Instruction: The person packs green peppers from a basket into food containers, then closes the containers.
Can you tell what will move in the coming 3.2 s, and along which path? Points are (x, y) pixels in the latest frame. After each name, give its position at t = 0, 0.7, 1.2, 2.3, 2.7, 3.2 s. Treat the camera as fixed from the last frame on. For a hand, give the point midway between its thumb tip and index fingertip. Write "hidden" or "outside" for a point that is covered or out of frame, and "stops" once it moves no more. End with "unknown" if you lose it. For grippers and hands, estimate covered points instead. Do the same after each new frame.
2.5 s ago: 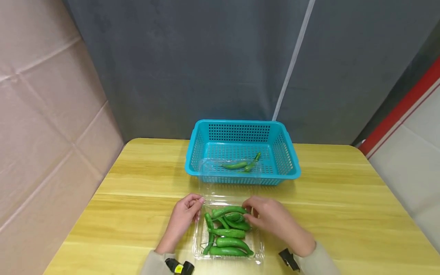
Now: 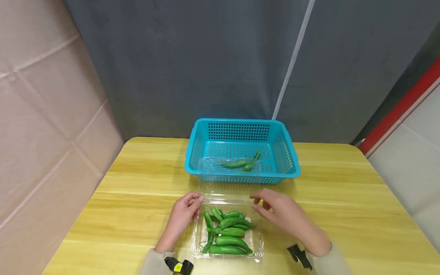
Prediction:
right hand: (252, 204) (266, 154) (257, 148) (242, 159) (241, 162) (242, 164)

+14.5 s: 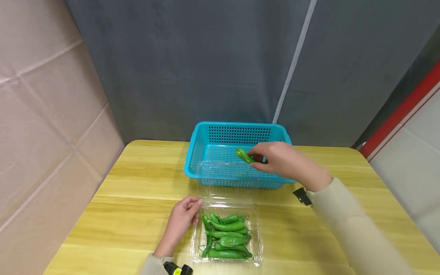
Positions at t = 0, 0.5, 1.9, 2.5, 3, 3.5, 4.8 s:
short stubby green pepper: (245, 157) (235, 192) (230, 237) (227, 233) (230, 228) stops
right hand: (250, 165) (239, 199) (233, 242) (233, 236) (234, 226) (250, 184) unknown

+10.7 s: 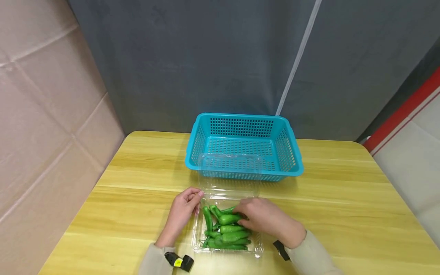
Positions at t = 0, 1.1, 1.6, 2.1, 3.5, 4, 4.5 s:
clear plastic clamshell container: (228, 222) (228, 223) (227, 221) (226, 217) (229, 205) (229, 204) hidden
left hand: (203, 195) (203, 195) (201, 194) (198, 189) (199, 217) (199, 229) unknown
right hand: (237, 221) (262, 192) (258, 201) (259, 208) (260, 214) (259, 214) unknown

